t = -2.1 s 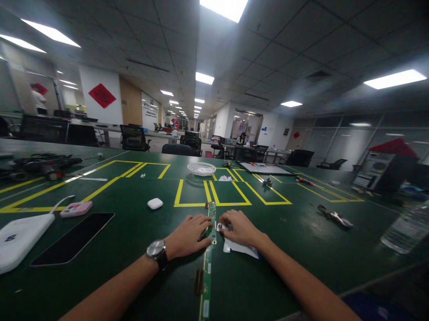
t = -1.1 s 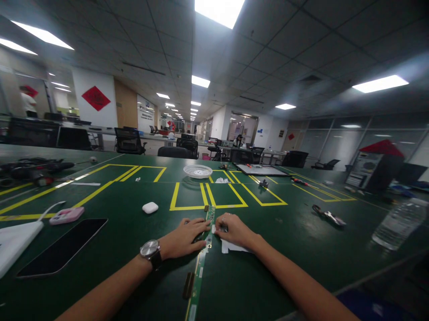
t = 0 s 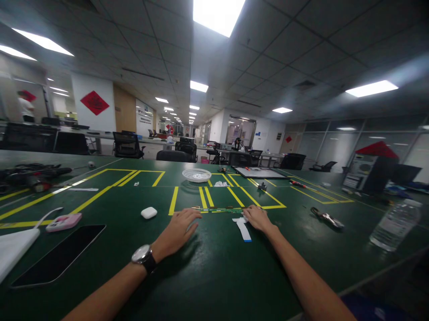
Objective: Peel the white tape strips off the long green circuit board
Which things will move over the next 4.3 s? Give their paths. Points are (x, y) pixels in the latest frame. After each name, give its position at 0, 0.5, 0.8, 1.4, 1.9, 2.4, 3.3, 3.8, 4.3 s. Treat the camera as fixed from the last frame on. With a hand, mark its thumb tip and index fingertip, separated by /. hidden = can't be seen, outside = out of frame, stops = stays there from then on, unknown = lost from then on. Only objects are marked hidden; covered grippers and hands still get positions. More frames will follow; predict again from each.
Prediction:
long green circuit board: (218, 210) (226, 210) (226, 210) (226, 210) (226, 210) (226, 210) (212, 259) stops
white ribbon strip with blue tip: (243, 229) (244, 230) (244, 230) (248, 233) (248, 232) (243, 240) (246, 248) (242, 241) (241, 247)
left hand: (198, 223)/(203, 218) (206, 240)/(211, 236) (206, 240)/(211, 235) (206, 241)/(212, 236) (206, 242)/(212, 237) (206, 242)/(210, 235) (205, 232)/(210, 226) (213, 245)/(217, 231) (214, 240)/(214, 234)
right hand: (244, 210)/(243, 214) (239, 216)/(241, 210) (238, 217)/(242, 209) (240, 216)/(242, 209) (242, 219)/(243, 220) (232, 224)/(230, 227) (217, 237)/(211, 233) (236, 242)/(225, 229) (225, 233)/(223, 229)

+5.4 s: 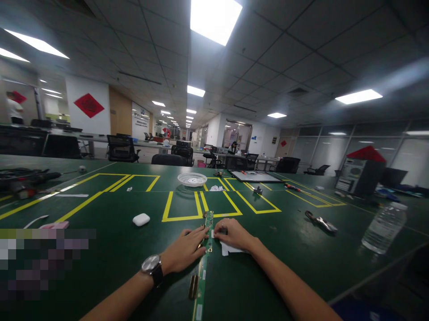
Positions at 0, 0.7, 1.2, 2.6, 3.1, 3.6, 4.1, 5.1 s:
long green circuit board: (204, 261) (218, 220) (221, 219) (216, 219) (207, 236) (208, 257) (206, 268) (206, 273)
white ribbon strip with blue tip: (233, 249) (236, 240) (240, 240) (246, 245) (241, 251) (248, 249) (242, 252) (236, 254)
left hand: (208, 248)/(213, 237) (199, 238)/(205, 230) (202, 246)/(208, 236) (198, 247)/(208, 240) (198, 239)/(206, 232) (206, 255)/(216, 243) (209, 257)/(215, 248) (209, 257)/(215, 244)
right hand: (216, 236)/(214, 235) (229, 217)/(228, 218) (233, 218)/(236, 216) (233, 222)/(231, 218) (219, 236)/(216, 228) (236, 242)/(228, 231) (225, 239)/(223, 233) (220, 239)/(219, 235)

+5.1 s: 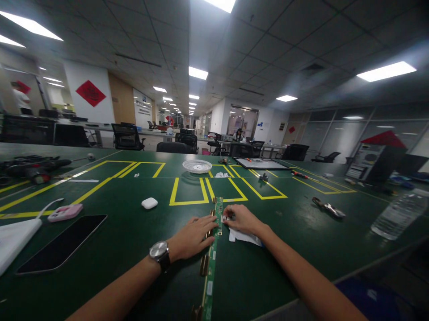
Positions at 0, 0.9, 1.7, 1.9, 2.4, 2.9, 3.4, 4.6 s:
long green circuit board: (213, 252) (214, 242) (225, 206) (227, 206) (228, 206) (225, 206) (211, 219) (211, 252)
white ribbon strip with blue tip: (242, 236) (242, 235) (249, 227) (248, 224) (250, 223) (246, 234) (246, 234) (241, 239)
left hand: (216, 238)/(221, 227) (213, 225)/(218, 220) (212, 227)/(217, 222) (212, 227)/(217, 221) (212, 230)/(217, 223) (210, 227)/(216, 217) (205, 217)/(210, 209) (215, 238)/(216, 222)
right hand: (226, 222)/(225, 219) (223, 217)/(216, 218) (235, 207)/(236, 200) (239, 202)/(236, 201) (245, 212)/(243, 212) (238, 215)/(233, 217) (224, 213)/(221, 207) (227, 229)/(220, 224)

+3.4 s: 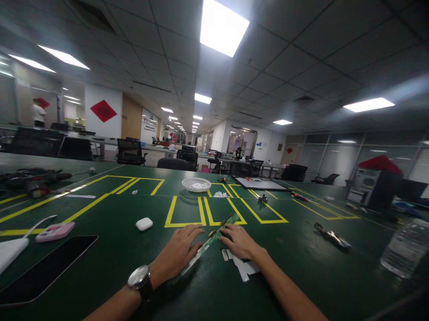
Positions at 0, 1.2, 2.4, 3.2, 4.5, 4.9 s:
long green circuit board: (206, 245) (204, 286) (201, 291) (200, 263) (216, 230) (217, 229)
white ribbon strip with blue tip: (243, 266) (237, 271) (232, 271) (238, 259) (245, 254) (246, 254)
left hand: (200, 243)/(206, 234) (210, 268)/(211, 249) (209, 269)/(213, 251) (197, 237)/(201, 228) (200, 252)/(203, 242) (199, 252)/(202, 243)
right hand: (221, 238)/(218, 231) (223, 258)/(216, 252) (216, 255)/(214, 253) (222, 237)/(215, 238) (241, 229)/(243, 226) (240, 241)/(238, 240)

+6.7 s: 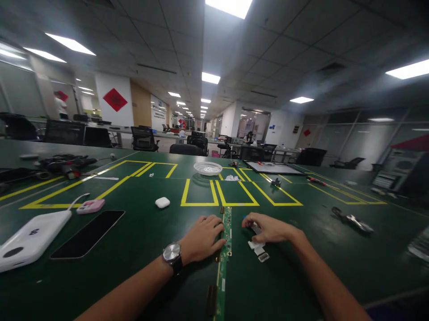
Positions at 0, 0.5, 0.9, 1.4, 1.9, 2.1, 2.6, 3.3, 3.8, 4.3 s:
long green circuit board: (224, 259) (224, 263) (224, 265) (224, 266) (224, 265) (224, 266) (220, 264) (219, 252) (240, 207) (241, 207)
white ribbon strip with blue tip: (258, 247) (249, 240) (252, 239) (252, 255) (252, 255) (252, 255) (252, 253) (251, 249) (261, 230) (262, 231)
left hand: (227, 241)/(227, 233) (227, 244)/(230, 230) (226, 242)/(227, 226) (227, 244)/(226, 228) (227, 244)/(227, 228) (227, 244)/(227, 228) (226, 245)/(229, 228) (212, 214)/(218, 209) (219, 232)/(223, 223) (219, 232)/(223, 223)
right hand: (255, 241)/(244, 228) (249, 242)/(246, 234) (253, 243)/(238, 232) (233, 240)/(230, 233) (233, 239)/(230, 234) (232, 239)/(230, 234) (231, 239)/(231, 238) (230, 230)/(221, 227) (252, 208)/(254, 208) (259, 205)/(256, 208)

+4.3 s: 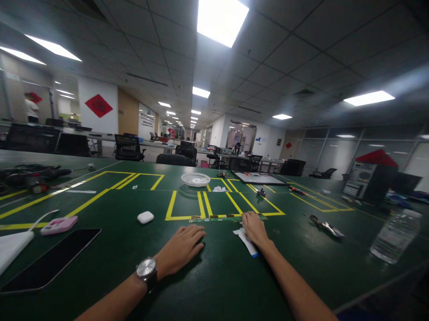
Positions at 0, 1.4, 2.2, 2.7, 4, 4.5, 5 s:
long green circuit board: (227, 218) (222, 221) (207, 267) (203, 275) (204, 274) stops
white ribbon strip with blue tip: (247, 242) (242, 252) (239, 251) (243, 260) (235, 265) (234, 262) (235, 260)
left hand: (204, 245)/(208, 236) (199, 242)/(207, 236) (209, 260)/(217, 242) (209, 255)/(212, 241) (209, 255)/(213, 242) (208, 255)/(214, 241) (207, 255)/(216, 239)
right hand: (244, 215)/(242, 218) (230, 223)/(232, 220) (239, 254)/(224, 245) (229, 251)/(220, 243) (218, 245)/(216, 243) (217, 245)/(218, 246) (216, 243)/(215, 242)

